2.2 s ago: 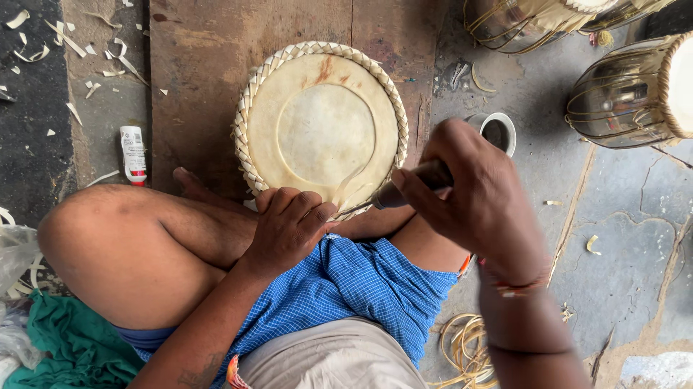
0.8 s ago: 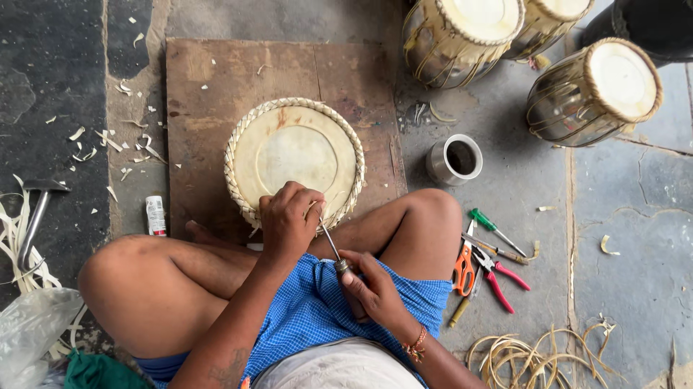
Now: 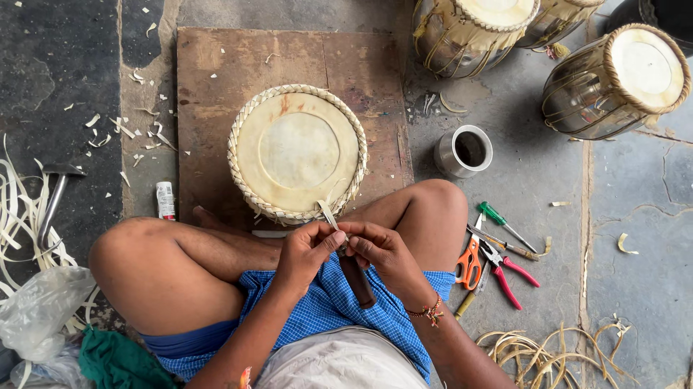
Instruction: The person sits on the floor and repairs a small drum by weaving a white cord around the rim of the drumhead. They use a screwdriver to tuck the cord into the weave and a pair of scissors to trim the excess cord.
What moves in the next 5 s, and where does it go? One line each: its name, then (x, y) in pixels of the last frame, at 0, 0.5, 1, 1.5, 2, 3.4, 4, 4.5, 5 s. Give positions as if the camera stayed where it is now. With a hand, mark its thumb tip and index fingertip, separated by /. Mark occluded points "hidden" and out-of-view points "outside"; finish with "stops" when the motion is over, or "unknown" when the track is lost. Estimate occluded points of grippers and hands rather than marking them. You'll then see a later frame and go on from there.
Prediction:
wooden-handled screwdriver (awl): (352, 270) (348, 270) (343, 263) (342, 261) (353, 264) (335, 262) (335, 262) (329, 253) (410, 211)
white hide cord strip: (328, 216) (316, 208) (310, 204) (314, 202) (318, 202) (322, 225) (318, 204) (328, 222) (338, 232)
left hand: (341, 234)/(340, 242) (322, 222)/(317, 223) (306, 209)/(301, 210) (314, 210)/(308, 210) (317, 214)/(312, 211) (309, 216)/(309, 195) (309, 212)/(311, 202) (315, 213)/(310, 200) (324, 218)/(319, 209)
right hand: (353, 241)/(339, 228) (347, 243)/(349, 214) (339, 257)/(326, 241) (337, 257)/(326, 242) (358, 254)/(336, 250) (344, 221)/(340, 229) (323, 210)/(318, 222) (354, 252)/(347, 240) (406, 216)/(407, 191)

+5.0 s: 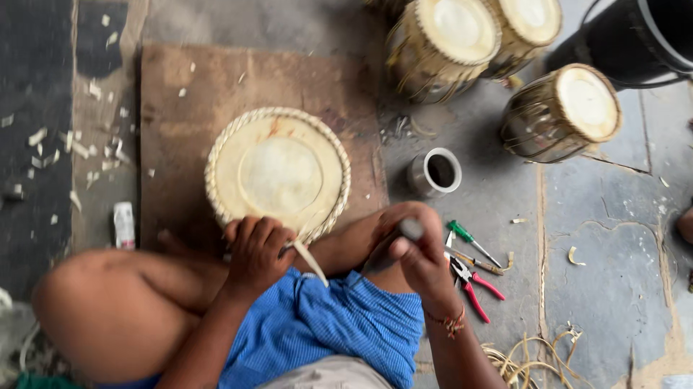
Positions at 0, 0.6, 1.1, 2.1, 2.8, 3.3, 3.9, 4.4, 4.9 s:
wooden-handled screwdriver (awl): (392, 244) (328, 199) (331, 219) (354, 258) (322, 293) (320, 285) (324, 288) (324, 288) (321, 279)
white hide cord strip: (311, 261) (314, 265) (314, 263) (317, 259) (311, 250) (335, 246) (325, 237) (320, 232) (332, 248)
left hand: (294, 247)/(291, 238) (301, 246)/(296, 239) (303, 248)/(297, 238) (300, 243)/(301, 238) (299, 243)/(295, 234) (311, 216)/(305, 218) (317, 225)/(321, 218) (325, 233)/(318, 226) (302, 224)/(298, 221)
right hand: (387, 249)/(386, 222) (344, 190)/(357, 161) (330, 221)/(344, 200) (362, 278)/(345, 250) (328, 277)/(314, 258) (316, 277)/(308, 272) (335, 229)/(338, 223) (326, 235)/(329, 229) (310, 293)/(324, 270)

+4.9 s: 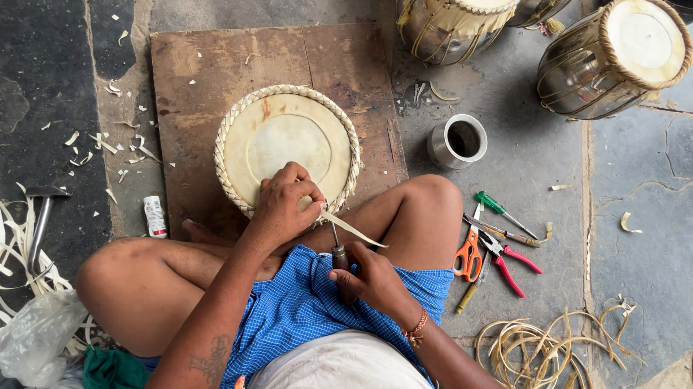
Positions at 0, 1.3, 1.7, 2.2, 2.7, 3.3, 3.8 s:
small metal drum with braided hide rim: (287, 155) (289, 154) (290, 154) (293, 153) (294, 154) (290, 153) (299, 162)
wooden-handled screwdriver (awl): (340, 260) (337, 255) (345, 265) (345, 265) (344, 266) (381, 322) (310, 266)
white hide cord strip: (352, 229) (350, 225) (337, 205) (329, 205) (344, 222) (339, 237) (317, 253)
left hand: (320, 206)/(316, 203) (326, 201)/(321, 203) (327, 204)/(323, 203) (329, 213)/(326, 197) (327, 222)/(331, 202) (312, 217)/(323, 207) (302, 238)/(314, 219)
right hand: (330, 274)/(345, 251) (324, 274)/(344, 254) (347, 207)/(343, 198) (341, 204)/(346, 198) (342, 248)/(353, 235) (366, 308)/(357, 310) (335, 280)/(325, 269)

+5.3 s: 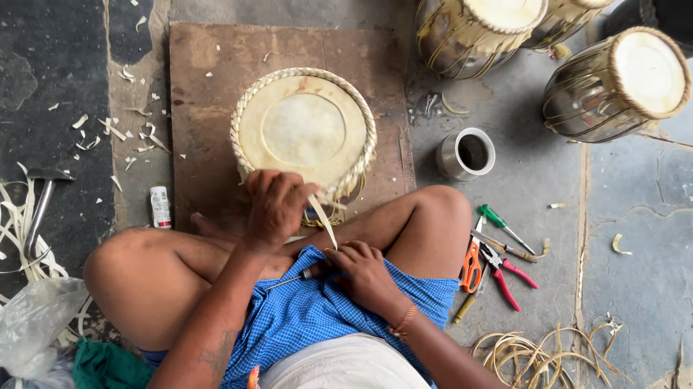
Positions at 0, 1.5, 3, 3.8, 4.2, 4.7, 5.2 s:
small metal drum with braided hide rim: (303, 140) (294, 165) (309, 147) (305, 145) stops
wooden-handled screwdriver (awl): (312, 271) (336, 180) (349, 197) stops
white hide cord strip: (324, 219) (299, 89) (330, 127) (331, 134) (326, 137) (323, 128) (324, 127)
left hand: (301, 192)/(313, 184) (300, 124)/(297, 129) (326, 134)/(320, 131) (324, 132)/(317, 133) (322, 130)/(316, 133) (321, 131)/(314, 138) (324, 135)/(317, 141)
right hand: (341, 274)/(333, 255) (329, 201)/(340, 168) (342, 140)/(332, 126) (343, 128)/(340, 117) (341, 140)/(343, 135) (343, 146)/(341, 137) (341, 146)/(341, 136)

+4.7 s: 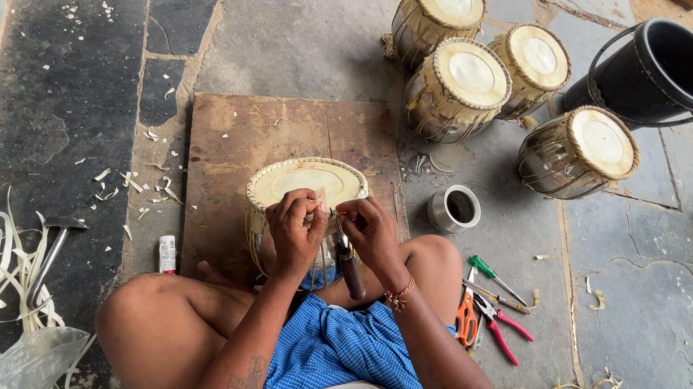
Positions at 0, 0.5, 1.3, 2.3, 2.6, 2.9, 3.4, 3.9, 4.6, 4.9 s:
small metal drum with braided hide rim: (306, 214) (306, 213) (305, 213) (309, 213) (314, 213) (319, 214) (318, 204) (320, 198) (324, 205) (319, 210)
wooden-handled screwdriver (awl): (348, 265) (348, 265) (348, 265) (355, 284) (323, 335) (343, 312) (343, 312) (343, 312) (338, 315) (356, 292)
white hide cord strip: (325, 202) (325, 201) (325, 202) (322, 208) (327, 218) (337, 215) (341, 212) (345, 210) (334, 213) hidden
left hand: (323, 205)/(317, 211) (326, 208)/(319, 214) (328, 212)/(322, 212) (325, 197)/(323, 192) (330, 202)/(326, 199) (334, 212)/(330, 201) (339, 214)/(335, 201) (339, 212)/(336, 200) (345, 219)/(342, 205) (340, 193)/(331, 195)
right hand: (342, 217)/(340, 209) (341, 217)/(340, 208) (337, 215)/(344, 210) (348, 300)/(347, 279) (329, 326)/(323, 313) (337, 229)/(348, 227) (342, 225)/(356, 220) (347, 227)/(356, 224) (353, 306)/(343, 294) (360, 308)/(357, 284)

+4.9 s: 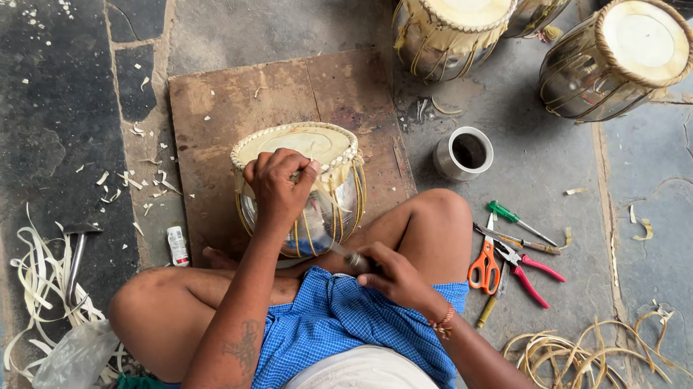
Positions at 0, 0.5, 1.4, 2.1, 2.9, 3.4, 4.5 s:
small metal drum with braided hide rim: (298, 186) (298, 182) (293, 179) (299, 191) (289, 206) (286, 204) (284, 208)
wooden-handled screwdriver (awl): (357, 260) (350, 208) (332, 198) (334, 247) stops
white hide cord strip: hidden hidden (293, 156) (302, 175) (311, 197) (308, 198) (305, 197)
left hand: (318, 164)/(308, 167) (299, 148)/(292, 153) (315, 157)/(290, 152) (318, 187)/(312, 181) (305, 194)/(308, 190) (302, 198)/(297, 198) (307, 196)/(299, 195)
right hand: (360, 277)/(356, 253) (352, 223)/(352, 190) (328, 215)/(337, 185) (327, 257)/(320, 218) (323, 196)/(326, 194) (389, 152)/(386, 148) (313, 197)/(313, 188)

